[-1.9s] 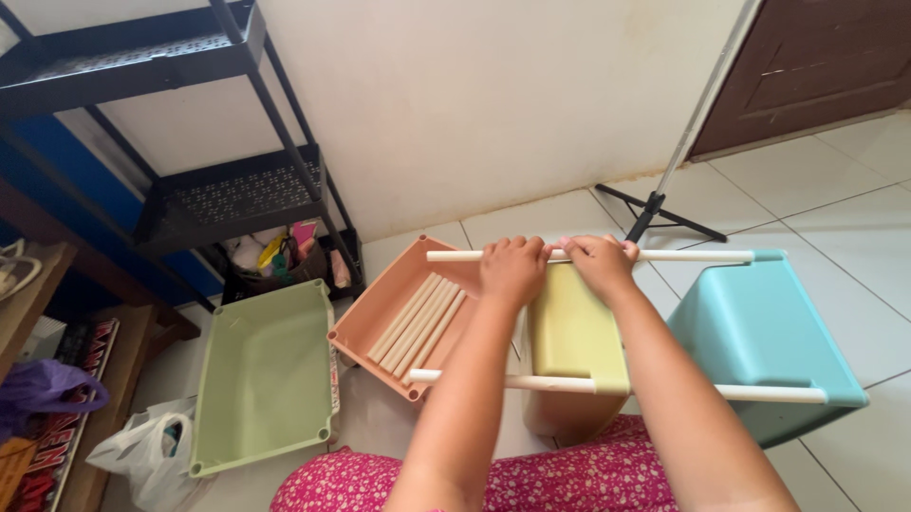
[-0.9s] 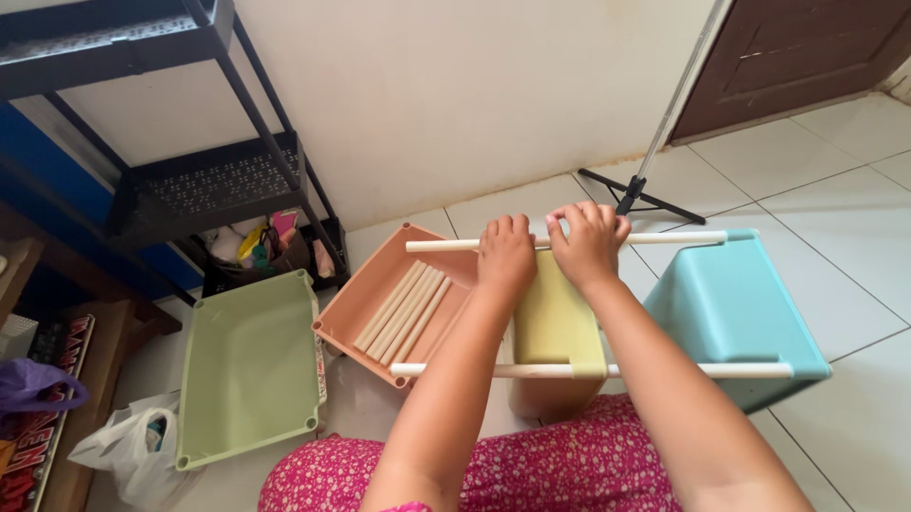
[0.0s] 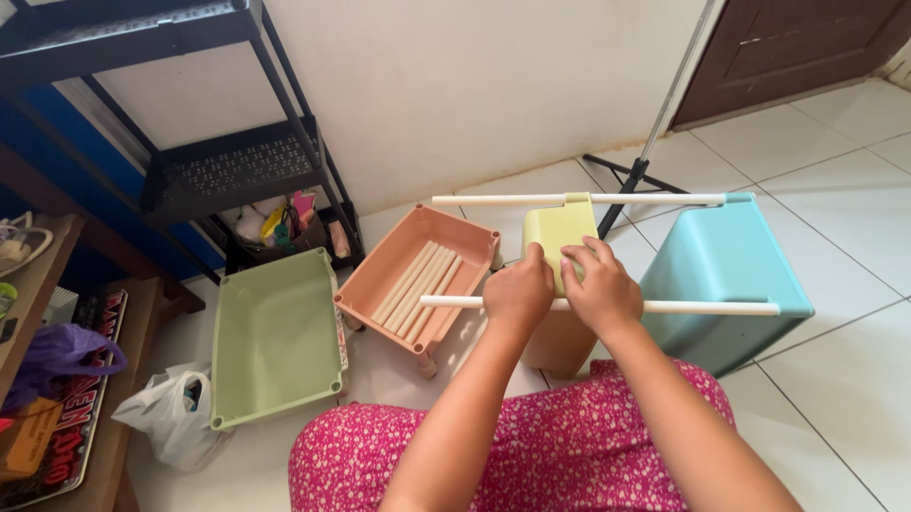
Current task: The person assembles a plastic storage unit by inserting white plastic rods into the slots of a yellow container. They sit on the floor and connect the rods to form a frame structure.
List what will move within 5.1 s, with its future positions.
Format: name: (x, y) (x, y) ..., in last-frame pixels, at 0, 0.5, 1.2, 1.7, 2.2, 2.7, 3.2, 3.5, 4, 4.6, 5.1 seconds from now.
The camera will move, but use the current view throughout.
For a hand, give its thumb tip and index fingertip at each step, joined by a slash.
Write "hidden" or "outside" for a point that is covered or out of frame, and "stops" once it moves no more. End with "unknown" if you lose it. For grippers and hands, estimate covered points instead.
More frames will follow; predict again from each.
left hand: (544, 264)/(534, 267) (551, 266)/(536, 285) (550, 272)/(540, 292) (551, 271)/(539, 289) (550, 273)/(539, 290) (551, 272)/(541, 291) (550, 273)/(539, 287) (549, 273)/(539, 291) (554, 281)/(539, 292) stops
right hand: (566, 264)/(565, 254) (573, 255)/(569, 252) (575, 258)/(573, 252) (575, 258)/(574, 251) (575, 259)/(574, 252) (576, 260)/(573, 252) (576, 260)/(573, 253) (574, 259)/(574, 253) (578, 258)/(574, 252) (575, 257)/(574, 253) (586, 267)/(602, 245)

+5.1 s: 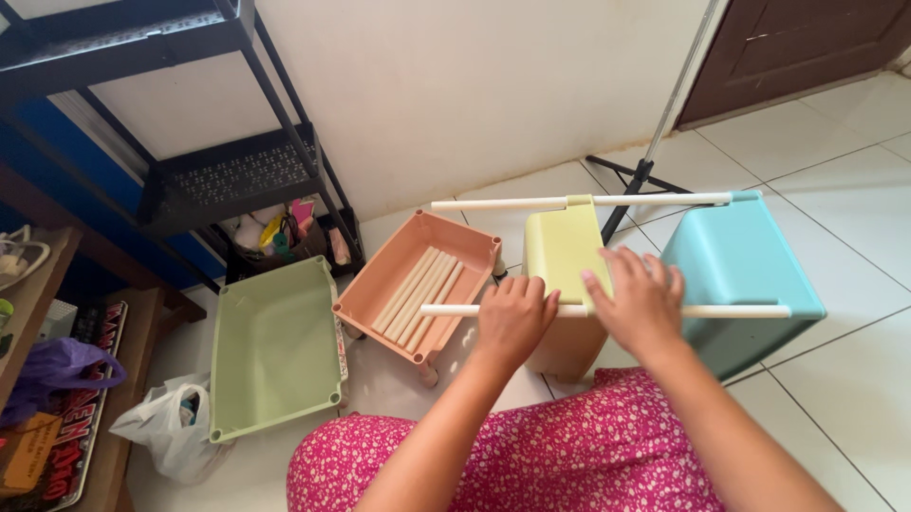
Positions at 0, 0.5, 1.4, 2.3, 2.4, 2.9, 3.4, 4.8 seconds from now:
yellow plastic container: (564, 282) (569, 280) (569, 281) (568, 281) (566, 280) (565, 274) (566, 263) (560, 263)
blue plastic container with attached rods: (735, 280) (735, 273) (736, 272) (736, 270) (734, 268) (729, 278) (733, 272) (715, 276)
white plastic rod: (498, 203) (498, 203) (498, 203) (498, 203) (496, 198) (500, 183) (507, 169) (504, 192)
white plastic rod: (501, 310) (503, 307) (503, 307) (502, 307) (502, 304) (497, 254) (501, 215) (504, 173)
left hand: (556, 292)/(536, 296) (517, 287)/(504, 314) (529, 282)/(517, 302) (527, 285)/(514, 309) (529, 282)/(515, 302) (548, 305)/(545, 295) (578, 336)/(545, 277) (566, 299)/(542, 259)
right hand: (587, 274)/(604, 252) (631, 278)/(648, 309) (632, 278)/(647, 312) (633, 275)/(648, 306) (630, 272)/(648, 303) (618, 269)/(647, 258) (613, 248)/(645, 201) (579, 281)/(586, 255)

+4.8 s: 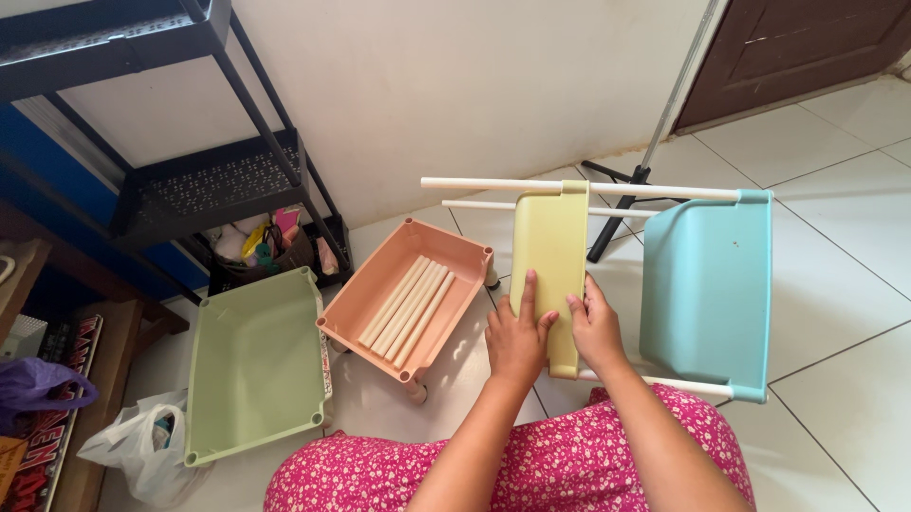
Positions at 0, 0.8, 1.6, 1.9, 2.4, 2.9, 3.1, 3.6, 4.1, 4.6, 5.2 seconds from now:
yellow plastic container: (549, 277) (561, 291) (557, 290) (553, 295) stops
peach plastic tray with wheels: (404, 299) (407, 297) (382, 324) stops
white plastic rod: (491, 205) (499, 246) (492, 248) (485, 259) stops
white plastic rod: (491, 185) (508, 197) (503, 198) (494, 205) stops
white plastic rod: (426, 319) (426, 319) (426, 319) (426, 319) (384, 319) (390, 321) (390, 322) (390, 321) (394, 314) (439, 325) (454, 301)
left hand: (556, 315)/(532, 273) (441, 341)/(429, 319) (446, 346)/(445, 353) (426, 339)/(419, 346) (429, 368)/(413, 346) (437, 381)/(412, 345) (438, 385)/(414, 347) (441, 385)/(406, 324) (418, 345)/(399, 317) (479, 322)/(474, 301) (513, 329)/(515, 315)
right hand: (570, 296)/(576, 269) (586, 283)/(590, 262) (574, 284)/(587, 256) (572, 285)/(590, 256) (565, 288)/(582, 257) (525, 316)/(526, 285) (511, 338)/(503, 309) (513, 338)/(506, 314) (518, 330)/(513, 317) (564, 331)/(566, 313) (576, 326)/(576, 317)

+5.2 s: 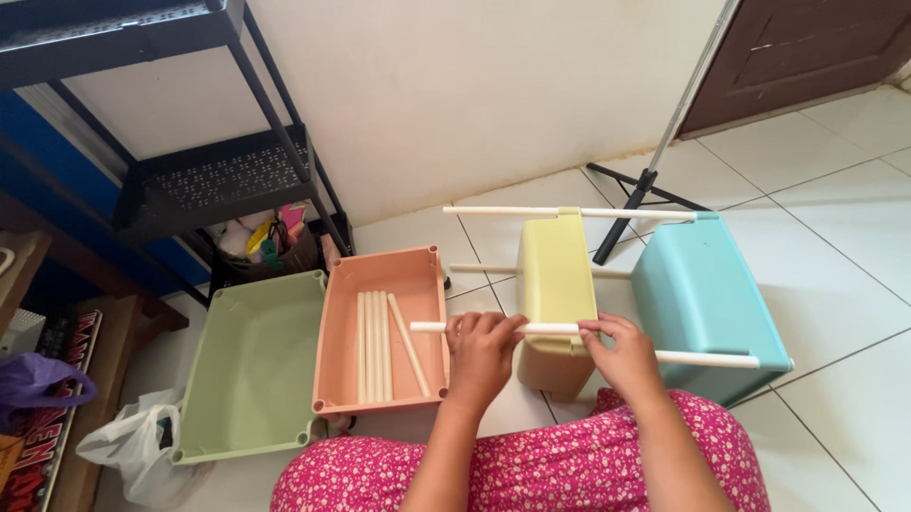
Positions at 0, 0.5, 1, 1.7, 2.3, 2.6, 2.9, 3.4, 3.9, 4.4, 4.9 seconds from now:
left hand: (522, 335)/(524, 321) (523, 343)/(522, 331) (529, 346)/(522, 334) (530, 346)/(522, 335) (530, 344)/(522, 334) (531, 345)/(522, 335) (533, 344)/(524, 334) (499, 334)/(491, 314) (407, 324)/(417, 315) (413, 326)/(420, 317) (415, 328)/(420, 317)
right hand: (584, 332)/(584, 323) (577, 354)/(580, 336) (572, 351)/(576, 331) (570, 351)/(573, 334) (570, 351)/(573, 331) (570, 353)/(573, 333) (568, 353)/(571, 332) stops

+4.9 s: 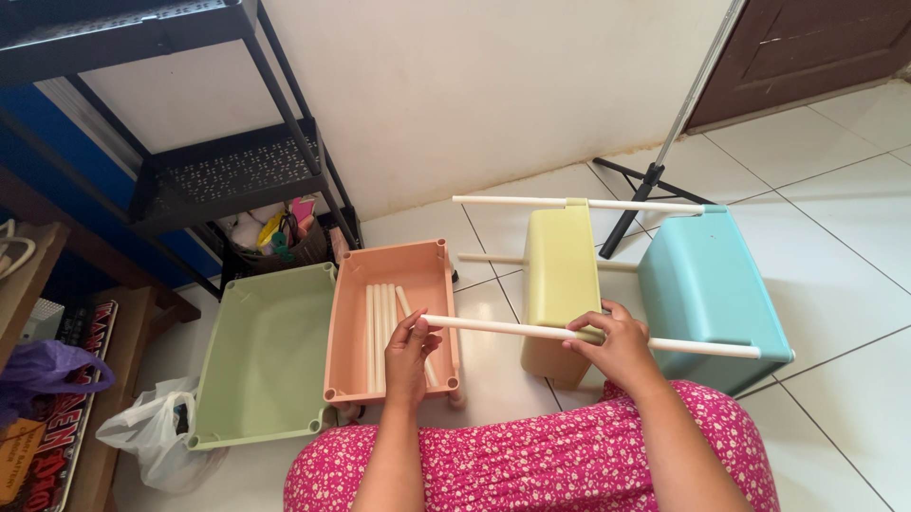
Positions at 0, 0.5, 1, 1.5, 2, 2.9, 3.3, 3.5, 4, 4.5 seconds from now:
right hand: (566, 347)/(575, 328) (566, 347)/(575, 328) (565, 347)/(574, 329) (565, 347)/(574, 329) (565, 348)/(574, 330) (564, 347)/(574, 330) (560, 343)/(575, 316) (681, 325)/(679, 344) (827, 321)/(805, 346) (850, 322)/(823, 343)

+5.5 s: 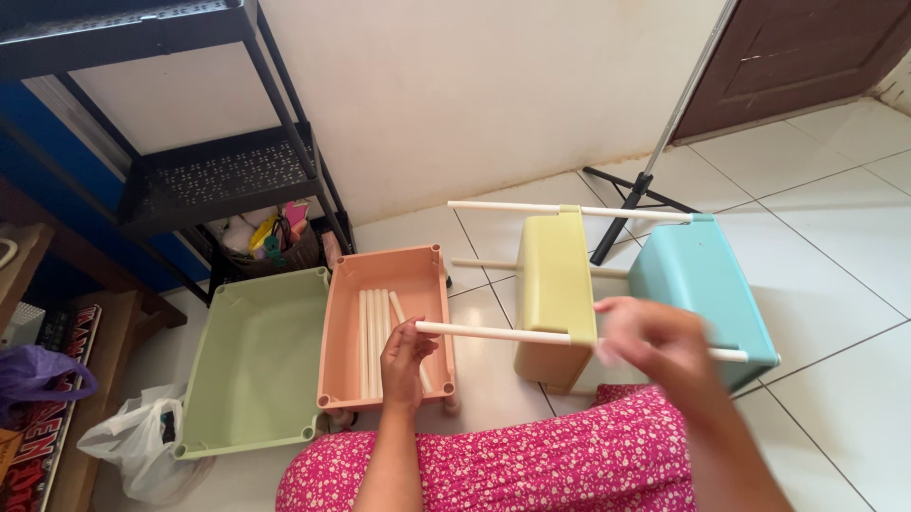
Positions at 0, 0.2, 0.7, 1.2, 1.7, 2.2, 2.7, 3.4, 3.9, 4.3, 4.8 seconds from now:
left hand: (408, 328)/(423, 321) (407, 328)/(420, 318) (411, 329)/(417, 315) (413, 330)/(419, 317) (414, 330)/(420, 321) (414, 329)/(421, 322) (414, 329)/(422, 326) (415, 329)/(422, 324) (420, 330)/(404, 319) (511, 342)/(512, 326) (526, 344)/(533, 333)
right hand: (606, 327)/(614, 334) (557, 350)/(570, 318) (560, 355)/(565, 336) stops

